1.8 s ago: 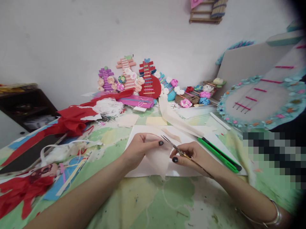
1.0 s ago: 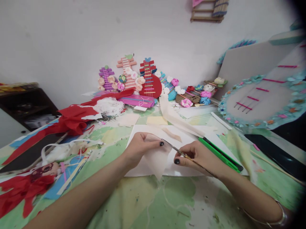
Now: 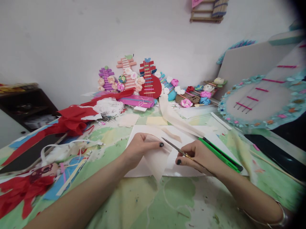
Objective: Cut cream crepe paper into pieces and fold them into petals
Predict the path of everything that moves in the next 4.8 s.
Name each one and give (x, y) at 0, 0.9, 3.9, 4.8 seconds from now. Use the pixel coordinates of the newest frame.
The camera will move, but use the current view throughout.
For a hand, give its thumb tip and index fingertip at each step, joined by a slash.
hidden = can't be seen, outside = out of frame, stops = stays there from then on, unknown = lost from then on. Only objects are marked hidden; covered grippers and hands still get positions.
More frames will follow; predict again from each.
gold-handled scissors: (181, 151) (189, 137) hidden (189, 138)
cream crepe paper piece: (157, 158) (142, 131) (168, 157) (167, 153)
left hand: (164, 145)/(164, 146) (143, 122)/(143, 117) unknown
right hand: (174, 163)/(181, 166) (182, 142)/(183, 139) (172, 121)/(175, 137) (180, 162)/(174, 159)

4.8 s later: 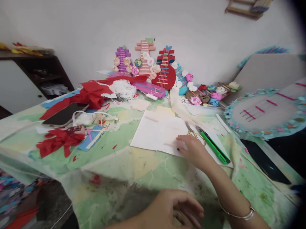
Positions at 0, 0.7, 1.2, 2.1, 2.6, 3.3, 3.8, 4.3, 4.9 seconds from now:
cream crepe paper piece: (172, 137) (171, 128) (169, 131) (170, 137) stops
right hand: (182, 147)/(176, 144) (177, 134)/(172, 135) (179, 141)/(173, 141) (173, 142)/(173, 139) (172, 141)/(171, 141) stops

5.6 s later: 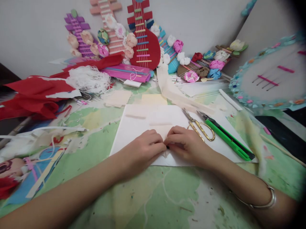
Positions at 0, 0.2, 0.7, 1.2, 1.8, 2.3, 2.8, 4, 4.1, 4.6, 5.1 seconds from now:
left hand: (162, 149)/(166, 153) (161, 157)/(165, 159) (160, 173)/(166, 163) (164, 181)/(170, 156) (166, 184)/(168, 158) (167, 185)/(170, 157) (166, 179)/(169, 156) (156, 146)/(156, 148) (156, 146)/(157, 148) (156, 146)/(156, 148) (156, 150)/(161, 152)
right hand: (170, 144)/(163, 148) (169, 145)/(163, 148) (170, 144)/(164, 148) (170, 144)/(163, 139) (170, 143)/(164, 139) (175, 145)/(165, 137) (180, 144)/(170, 145) (179, 162)/(167, 162) (178, 163)/(167, 163) stops

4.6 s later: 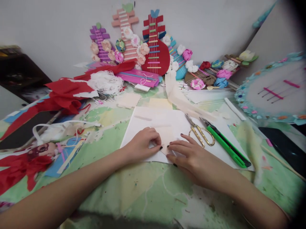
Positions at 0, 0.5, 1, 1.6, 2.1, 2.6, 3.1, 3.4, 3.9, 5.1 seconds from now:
left hand: (159, 145)/(159, 147) (159, 148)/(163, 150) (163, 153)/(163, 150) (160, 157)/(163, 150) (160, 143)/(158, 142) (151, 137)/(155, 140) (155, 140)/(156, 141) (149, 134)/(157, 136) (156, 146)/(161, 139) (155, 147)/(160, 150)
right hand: (177, 161)/(170, 162) (177, 162)/(169, 162) (176, 162)/(168, 161) (177, 160)/(166, 158) (175, 160)/(166, 157) (174, 158)/(167, 160) (173, 160)/(166, 160) (175, 159)/(169, 160) (180, 141)/(174, 138) (177, 147)/(170, 148)

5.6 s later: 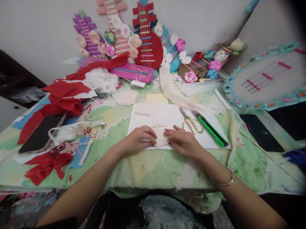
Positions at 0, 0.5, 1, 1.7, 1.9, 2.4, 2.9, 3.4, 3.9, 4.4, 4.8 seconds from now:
left hand: (154, 142)/(157, 146) (155, 137)/(159, 142) (157, 137)/(158, 138) (158, 138)/(158, 137) (158, 137)/(158, 137) (159, 141)/(159, 142) (160, 149)/(161, 146) (164, 164)/(165, 146) stops
right hand: (172, 142)/(168, 144) (170, 137)/(165, 140) (166, 140)/(163, 138) (166, 140)/(163, 139) (166, 139)/(162, 141) (167, 140)/(161, 142) (167, 140)/(161, 142) (166, 139)/(163, 134) (167, 141)/(163, 135) (170, 138)/(168, 133) (169, 138)/(170, 139)

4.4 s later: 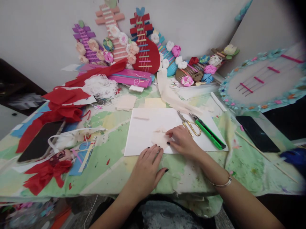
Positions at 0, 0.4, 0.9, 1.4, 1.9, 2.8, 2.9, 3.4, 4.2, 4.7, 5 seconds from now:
right hand: (169, 141)/(167, 137) (168, 142)/(169, 143) (167, 142)/(168, 143) (167, 142)/(168, 144) (167, 142)/(168, 143) (167, 142)/(168, 143) (167, 142)/(168, 143) (167, 145)/(168, 143) (170, 142)/(169, 142) (170, 142)/(167, 143) (169, 158)/(161, 152)

